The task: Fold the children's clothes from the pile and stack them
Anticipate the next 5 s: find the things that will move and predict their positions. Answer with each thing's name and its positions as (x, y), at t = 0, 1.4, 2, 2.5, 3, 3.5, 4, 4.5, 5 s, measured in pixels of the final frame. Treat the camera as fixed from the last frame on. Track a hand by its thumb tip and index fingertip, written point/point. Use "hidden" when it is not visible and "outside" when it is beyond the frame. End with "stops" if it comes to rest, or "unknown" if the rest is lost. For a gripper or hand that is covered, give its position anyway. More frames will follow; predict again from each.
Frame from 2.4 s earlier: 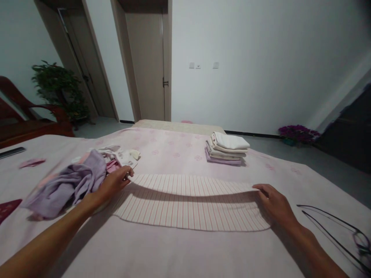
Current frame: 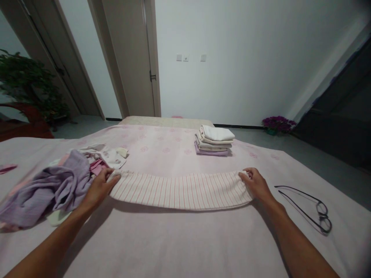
pink striped children's pants: (183, 192) (187, 178) (186, 177) (187, 177) (187, 177) (186, 177) (184, 177) (184, 177) (188, 178)
right hand: (241, 173)/(243, 172) (238, 188)/(232, 188) (238, 189)/(233, 188) (237, 190)/(235, 189) (237, 192)/(235, 192) (239, 192)/(236, 193) (241, 193)/(238, 194) (247, 198)/(243, 198) (229, 197)/(223, 197)

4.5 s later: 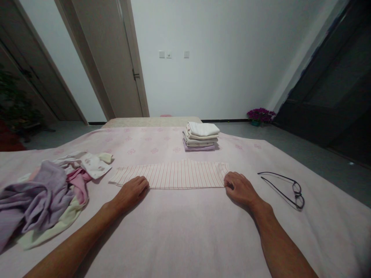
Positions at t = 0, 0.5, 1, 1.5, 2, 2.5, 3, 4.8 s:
left hand: (147, 187)/(147, 190) (146, 185)/(146, 187) (125, 175)/(124, 177) (137, 179)/(133, 183) (147, 178)/(145, 180) (164, 179)/(165, 168) (164, 179)/(164, 167) (142, 178)/(140, 167)
right hand: (233, 188)/(229, 188) (216, 189)/(211, 190) (216, 188)/(212, 189) (216, 189)/(212, 189) (217, 189)/(212, 190) (205, 183)/(200, 177) (195, 173)/(197, 163) (191, 160)/(189, 160)

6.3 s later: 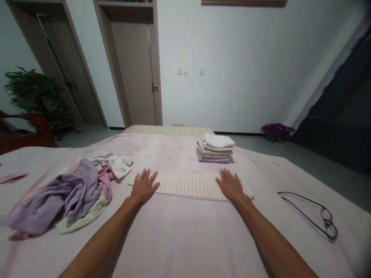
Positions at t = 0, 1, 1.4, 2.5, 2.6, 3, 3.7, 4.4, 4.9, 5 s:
pink striped children's pants: (190, 185) (196, 184) (198, 184) (212, 182) (215, 182) (220, 183) (217, 187) (216, 187) (214, 185) (206, 183)
right hand: (219, 179)/(222, 171) (235, 181)/(233, 175) (206, 181)/(203, 180) (230, 170)/(227, 165) (237, 170)/(234, 164) (246, 173)/(245, 167) (248, 186)/(246, 179) (244, 185)/(248, 183) (239, 182)/(241, 187) (233, 181)/(235, 187)

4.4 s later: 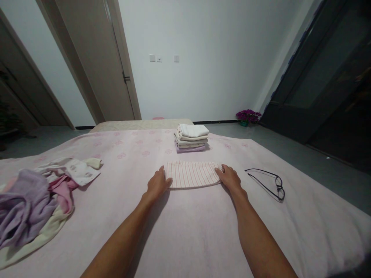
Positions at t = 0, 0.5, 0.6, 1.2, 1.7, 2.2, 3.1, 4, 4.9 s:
pink striped children's pants: (192, 175) (190, 173) (182, 173) (173, 179) (173, 179) (170, 179) (181, 174) (188, 175) (178, 173)
left hand: (170, 178)/(165, 170) (165, 172)/(163, 177) (157, 172)/(155, 178) (166, 181)/(168, 172) (157, 178)/(155, 168) (148, 178)/(146, 176) (173, 167)/(176, 163) (183, 176)/(183, 168) (139, 186)/(142, 180)
right hand: (217, 169)/(221, 166) (212, 167)/(215, 171) (207, 167)/(210, 172) (186, 177)/(184, 170) (184, 180)/(186, 169) (169, 187)/(169, 174) (183, 171)/(182, 163) (190, 174)/(196, 161) (186, 170)/(190, 153)

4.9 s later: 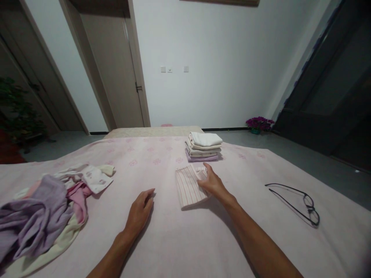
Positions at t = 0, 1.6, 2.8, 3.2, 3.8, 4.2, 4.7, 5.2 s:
pink striped children's pants: (192, 185) hidden (173, 154) stops
left hand: (152, 198)/(154, 190) (151, 197)/(157, 193) (152, 198)/(159, 196) stops

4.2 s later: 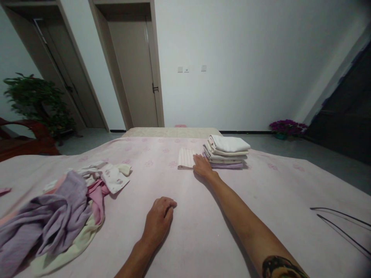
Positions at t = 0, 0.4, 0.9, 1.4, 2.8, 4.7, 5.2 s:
white patterned children's garment: (114, 178) (114, 178) (114, 178) (114, 178) (110, 179) hidden (206, 206)
lavender children's garment: (49, 216) (49, 216) (49, 216) (49, 216) (49, 216) (47, 224) (42, 224)
left hand: (170, 208)/(177, 208) (170, 208)/(176, 207) (170, 208)/(176, 207) (170, 208)/(176, 208) (110, 182)/(109, 176) (61, 198)/(54, 192) (102, 211)/(111, 203)
right hand: (195, 165)/(194, 157) (198, 166)/(191, 162) (194, 160)/(191, 156) (180, 164)/(182, 157) (211, 206)/(207, 194) unknown

